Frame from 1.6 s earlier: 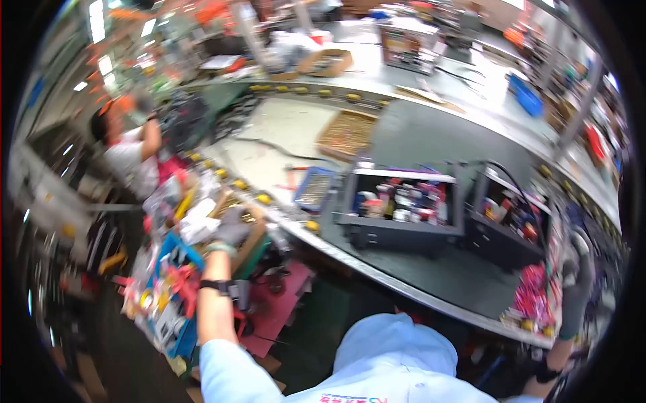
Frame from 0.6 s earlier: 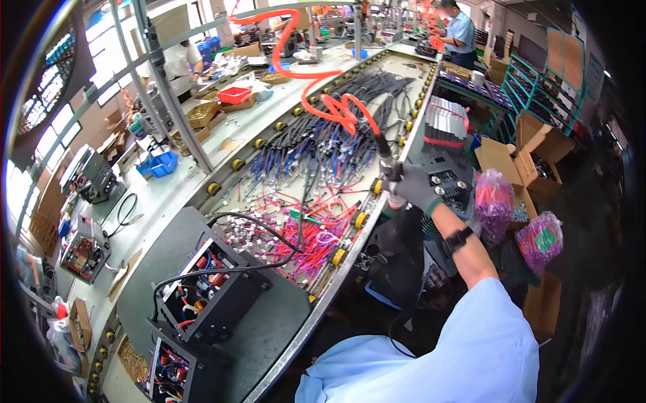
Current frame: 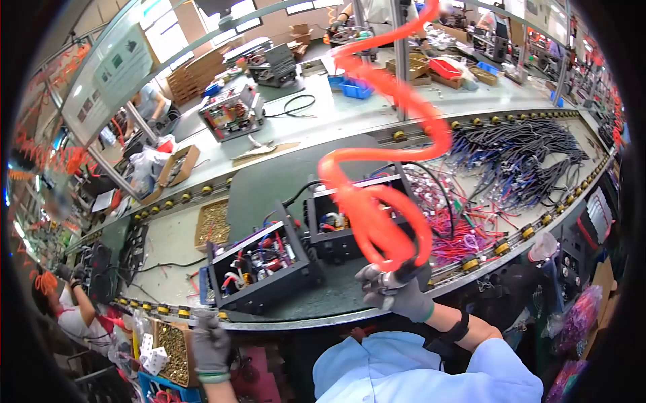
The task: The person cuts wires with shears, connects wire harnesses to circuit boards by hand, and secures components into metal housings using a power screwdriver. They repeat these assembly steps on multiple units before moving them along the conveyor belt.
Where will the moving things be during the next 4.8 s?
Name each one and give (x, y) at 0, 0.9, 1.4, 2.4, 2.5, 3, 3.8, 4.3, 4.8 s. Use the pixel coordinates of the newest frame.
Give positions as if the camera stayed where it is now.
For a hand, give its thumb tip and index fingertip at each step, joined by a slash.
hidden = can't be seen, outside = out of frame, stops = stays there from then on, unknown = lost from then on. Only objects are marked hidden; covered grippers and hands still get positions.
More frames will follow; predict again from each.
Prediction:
pneumatic screwdriver with orange coiled hose: (396, 279) (364, 284) (370, 287) (382, 250) (377, 251) (328, 220) (243, 227) (215, 216) (274, 265)
small brass screw: hidden (302, 299) (297, 296) (279, 287) (277, 291) (252, 278) hidden hidden hidden
left hand: (200, 317)/(207, 318) (286, 300)/(297, 292) (289, 296)/(304, 299) (244, 266)/(231, 260) (240, 266)/(228, 262) (242, 271)/(237, 269) (242, 272)/(241, 270) (226, 264)/(226, 259) (262, 319)/(275, 315)
right hand: (367, 302)/(368, 276) (335, 312)/(318, 263) (330, 315)/(315, 276) (344, 278)/(354, 204) (342, 278)/(349, 209) (286, 249)/(290, 200) (222, 246)/(219, 228) (206, 244)/(204, 227) (243, 300)/(240, 250)

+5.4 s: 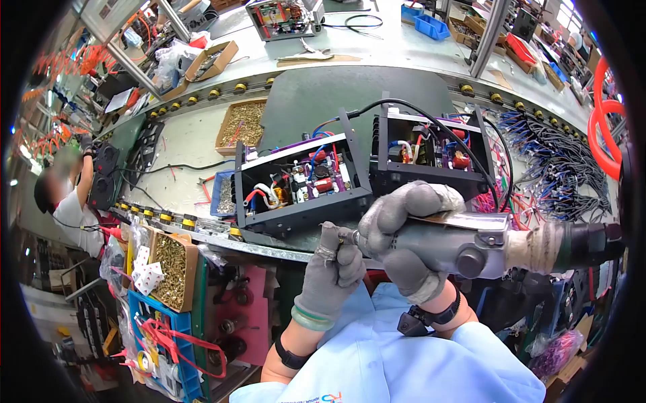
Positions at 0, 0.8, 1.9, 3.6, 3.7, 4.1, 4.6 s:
pneumatic screwdriver with orange coiled hose: (479, 246) (464, 204) (497, 183) (247, 157) (239, 154) (321, 91) (556, 143)
left hand: (324, 226)/(350, 235) (300, 222)/(341, 226) (290, 183)/(285, 186) (291, 203)/(297, 184) (292, 191)/(300, 176) (289, 179)/(277, 168) (314, 161)/(295, 156)
right hand: (404, 269)/(410, 202) (417, 223)/(428, 140) (443, 205)/(452, 133) (240, 193)/(236, 148) (236, 187)/(231, 149) (261, 155)/(255, 93) (499, 177)/(503, 91)

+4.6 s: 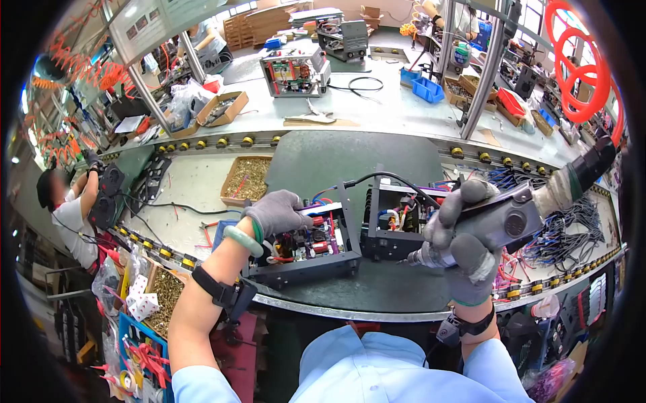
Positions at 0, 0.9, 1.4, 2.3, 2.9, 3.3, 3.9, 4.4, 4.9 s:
pneumatic screwdriver with orange coiled hose: (507, 220) (521, 254) (524, 276) (525, 269) (545, 267) (531, 209) (489, 176) (484, 173) (480, 168)
small brass screw: hidden hidden hidden (423, 269) (437, 262) hidden hidden hidden hidden
left hand: (314, 225)/(297, 218) (301, 215)/(299, 202) (403, 262)/(418, 270) (416, 254)/(426, 263) (430, 249)/(442, 261) (415, 213)/(405, 196) (403, 210)/(398, 207) stops
right hand: (455, 251)/(468, 181) (480, 282)/(486, 220) (490, 285)/(510, 221) (514, 281)/(509, 228) (525, 284)/(538, 233) (514, 205)/(513, 178) (453, 176)/(468, 157) (447, 174)/(465, 154) (442, 172)/(457, 153)

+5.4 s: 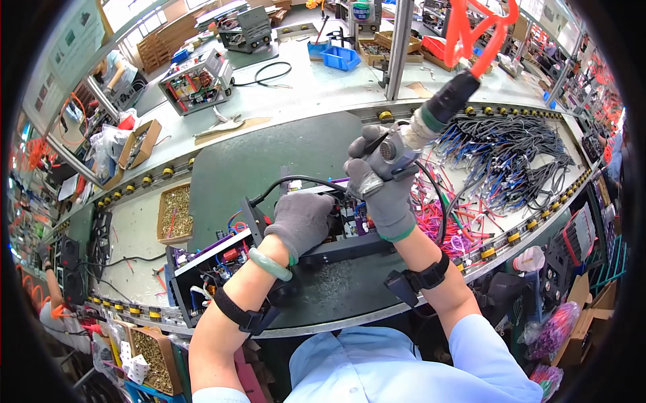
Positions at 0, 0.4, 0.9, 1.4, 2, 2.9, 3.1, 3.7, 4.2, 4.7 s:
pneumatic screwdriver with orange coiled hose: (402, 146) (387, 143) (337, 134) (492, 247) (492, 280) (513, 253) (508, 246) (467, 186) (413, 175) (351, 184)
left hand: (325, 216)/(323, 211) (324, 216)/(322, 213) (323, 208)/(316, 206) (318, 282)/(335, 277) (336, 264)/(362, 269) (341, 228)/(341, 225) (324, 234)/(318, 232) (324, 236)/(323, 237) (331, 235)/(328, 237) (341, 229)/(340, 216)
right hand: (349, 163)/(367, 130) (338, 166)/(352, 133) (310, 167)/(314, 145) (398, 286)/(417, 192) (437, 314)/(458, 235) (493, 274)/(488, 208) (502, 265)/(480, 202) (433, 196)/(424, 151) (358, 199)/(373, 159) (321, 216)/(322, 181)

